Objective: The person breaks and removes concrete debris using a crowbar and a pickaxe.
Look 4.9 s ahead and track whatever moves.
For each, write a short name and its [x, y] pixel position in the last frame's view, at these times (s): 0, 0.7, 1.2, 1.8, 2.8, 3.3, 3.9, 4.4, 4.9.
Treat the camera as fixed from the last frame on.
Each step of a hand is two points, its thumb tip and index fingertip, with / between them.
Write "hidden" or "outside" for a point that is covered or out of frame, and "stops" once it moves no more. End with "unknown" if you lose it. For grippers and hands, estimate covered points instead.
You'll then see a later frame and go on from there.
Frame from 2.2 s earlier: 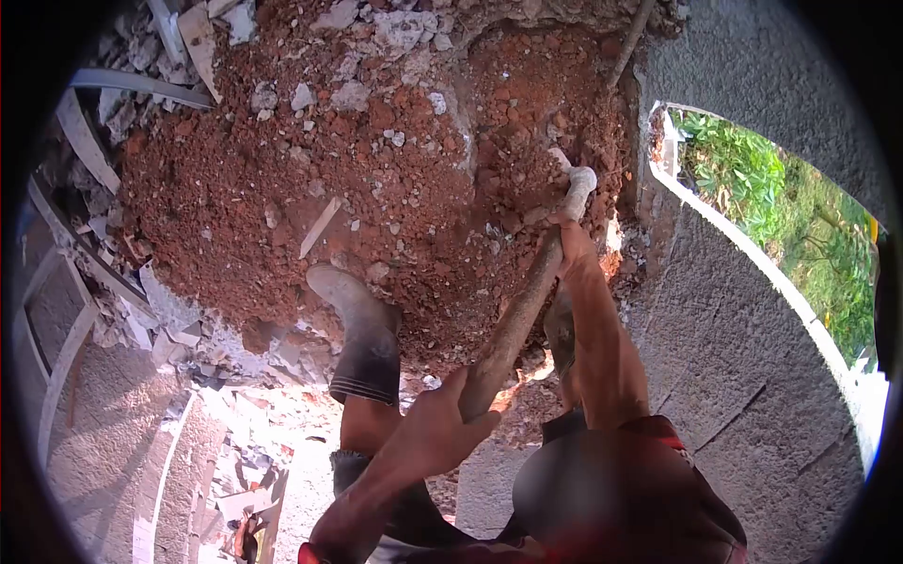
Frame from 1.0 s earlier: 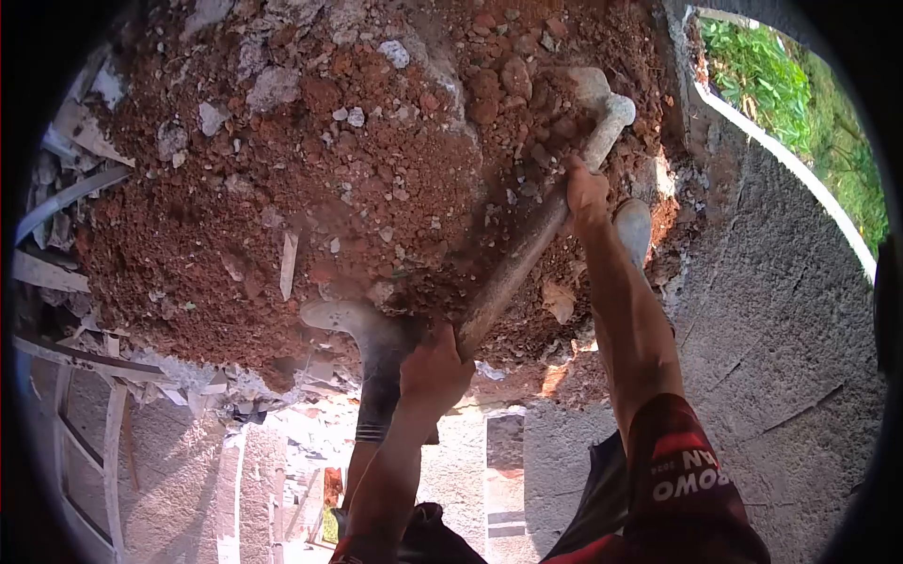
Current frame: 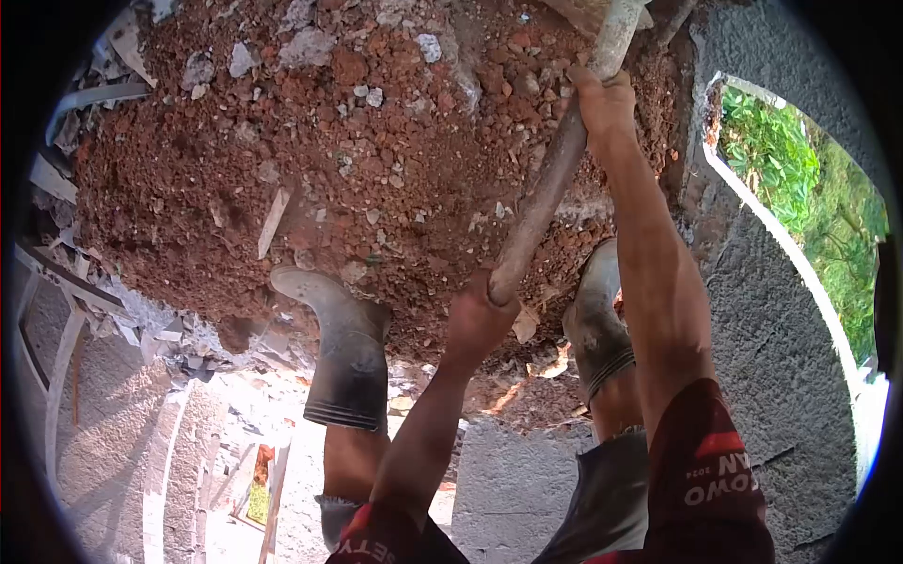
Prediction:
wooden-handled hoe: [567, 148] [434, 365] [574, 174] [601, 169] [273, 389] [564, 164] [568, 297] [384, 399] hidden
left hand: [512, 304]/[493, 290] outside/[347, 557] [408, 410]/[388, 397] [595, 289]/[579, 278] [305, 559]/[284, 550] [571, 298]/[557, 288] [554, 496]/[522, 487] unknown
right hand: [565, 75]/[584, 77] [415, 346]/[441, 328] [543, 164]/[567, 157] [594, 113]/[609, 114] [235, 517]/[248, 465] [550, 95]/[564, 90] [539, 237]/[542, 228] unknown

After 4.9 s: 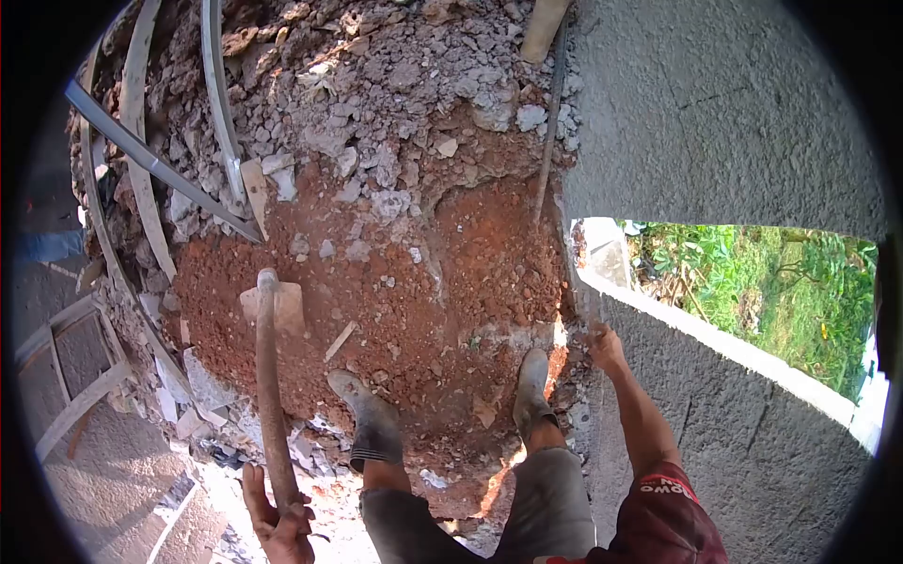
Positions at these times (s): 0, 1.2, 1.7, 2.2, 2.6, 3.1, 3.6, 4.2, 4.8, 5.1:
wooden-handled hoe: [268, 374] [272, 367] [257, 331] [239, 305] [280, 323] [296, 288] [297, 282] [264, 264] [187, 269] [169, 264]
ribbed steel crowbar: [553, 120] [553, 120] [553, 120] [553, 120] [553, 106] [553, 96] [560, 125] [583, 151] [728, 6] hidden
left hand: [300, 505]/[252, 467] [270, 404]/[279, 399] [270, 403]/[278, 398] [230, 344]/[247, 355] [273, 388]/[279, 393] [265, 357]/[285, 362] [273, 362]/[303, 368] [250, 312]/[260, 328] [200, 236]/[214, 255] [173, 218]/[188, 246]

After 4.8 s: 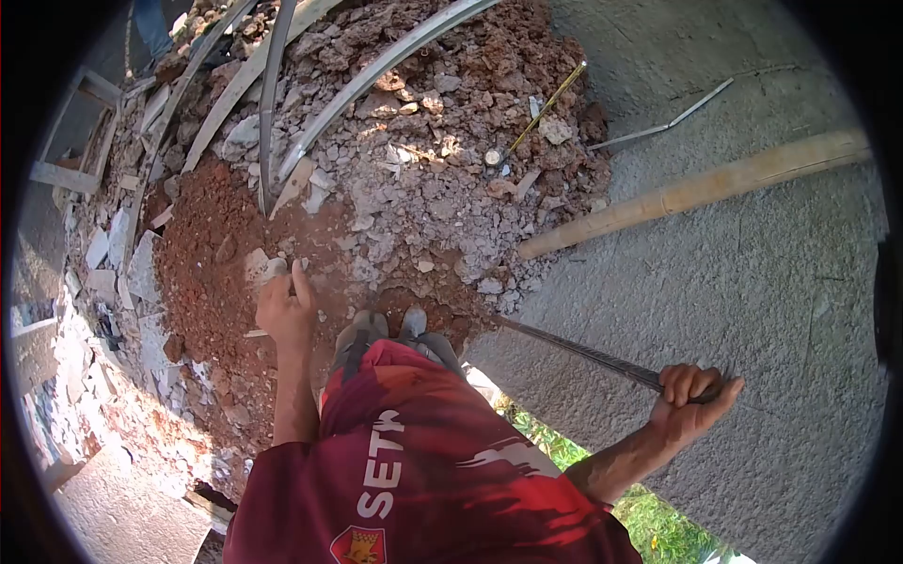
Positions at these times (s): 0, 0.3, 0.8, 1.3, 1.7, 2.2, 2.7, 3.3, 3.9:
wooden-handled hoe: [274, 274] [262, 256] [274, 255] [278, 271] [286, 270] [307, 263] [303, 262] [266, 298] [224, 359]
ribbed steel crowbar: [600, 358] [698, 348] [665, 216] [652, 211] [652, 197] [656, 196] [644, 191] [637, 209] [520, 113]
left hand: [295, 266]/[295, 282] [285, 235]/[281, 259] [301, 236]/[292, 264] [314, 258]/[307, 285] [319, 258]/[313, 282] [329, 268]/[318, 291] [334, 256]/[326, 273] [298, 291]/[296, 310] [189, 370]/[203, 379]

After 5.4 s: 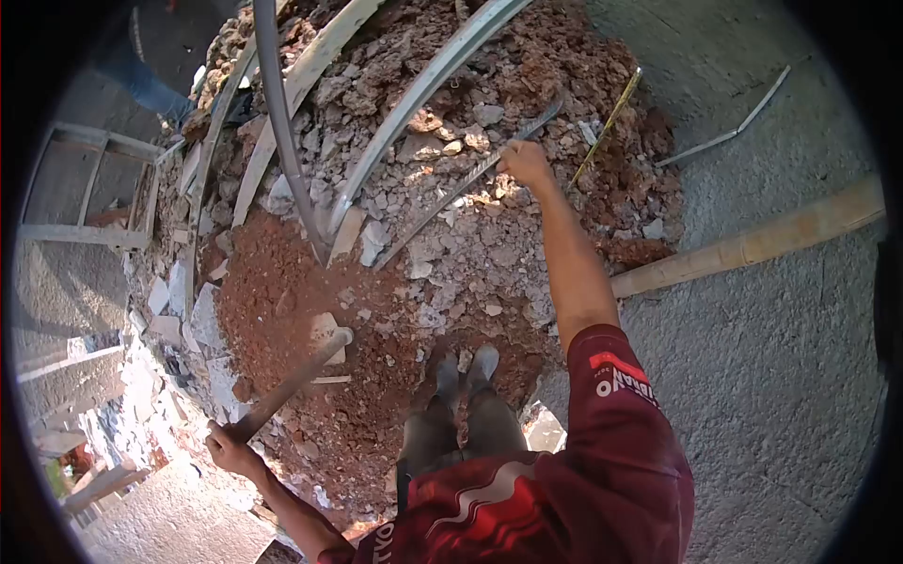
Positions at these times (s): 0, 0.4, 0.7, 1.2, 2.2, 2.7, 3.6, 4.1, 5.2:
wooden-handled hoe: [293, 381] [324, 370] [321, 368] [322, 388] [318, 386] [310, 389] [271, 361] hidden [334, 344]
left hand: [209, 423]/[228, 433] [234, 420]/[250, 428] [242, 409]/[260, 419] [269, 430]/[282, 434] [258, 423]/[274, 428] [283, 376]/[279, 382] [223, 342]/[228, 348] unknown
right hand: [503, 153]/[508, 155] [582, 261]/[589, 247] [621, 248]/[619, 243] [610, 253]/[613, 235] [590, 245]/[595, 252] [585, 356]/[586, 364] unknown

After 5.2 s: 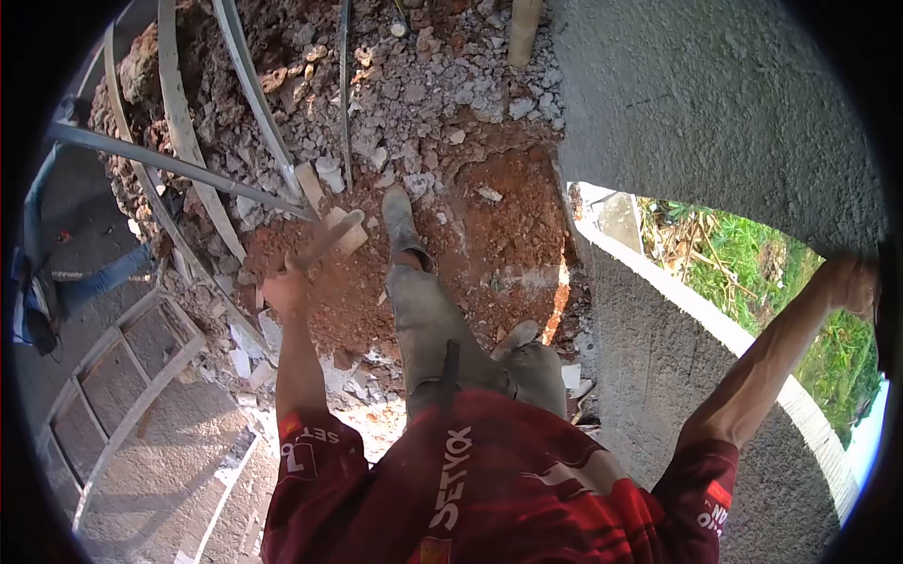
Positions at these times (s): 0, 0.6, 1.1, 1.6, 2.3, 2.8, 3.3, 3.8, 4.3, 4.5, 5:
wooden-handled hoe: [325, 243] [347, 263] [423, 352] [487, 374] [491, 329] [494, 317] [516, 323] [566, 336] [554, 330] [555, 296] [554, 244]
left hand: [289, 256]/[283, 261] [309, 286]/[317, 280] [365, 403]/[378, 390] [449, 395]/[457, 383] [475, 354]/[476, 352] [475, 351]/[476, 348] [509, 359]/[510, 357] [552, 370]/[554, 366] [555, 399]/[551, 385] [557, 381]/[550, 360] [566, 287]/[560, 284]
right hand: [858, 252]/[868, 268] [844, 303]/[853, 298] [604, 446]/[610, 442] [785, 540]/outside [797, 510]/[809, 539] unknown

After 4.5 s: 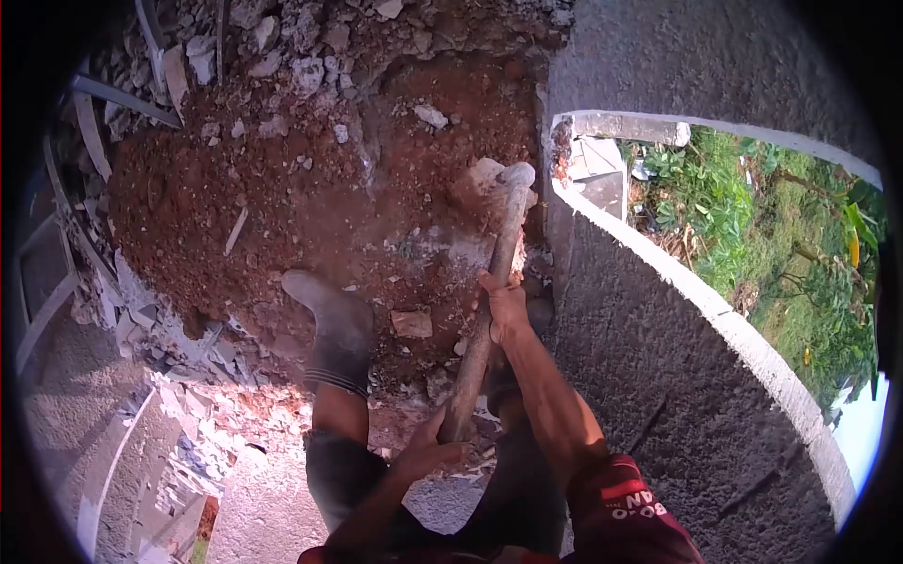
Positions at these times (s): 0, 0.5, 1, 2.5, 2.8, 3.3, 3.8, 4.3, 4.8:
wooden-handled hoe: [494, 289] [512, 201] [502, 242] [446, 384] [534, 217] [504, 270] [444, 389] [433, 175] [439, 267]
left hand: [466, 449]/[462, 404] [519, 276]/[510, 268] [507, 351]/[500, 352] [444, 485]/[430, 475] [501, 363]/[490, 353] [504, 376]/[489, 368] [450, 483]/[438, 472] [414, 270]/[405, 264] [459, 387]/[447, 386]
right hand: [482, 268]/[484, 281] [494, 164]/[505, 166] [492, 233]/[497, 240] [431, 422]/[445, 417] [490, 249]/[504, 245] [491, 263]/[497, 273] [431, 440]/[444, 436] [426, 156]/[430, 163] [422, 267]/[435, 272]

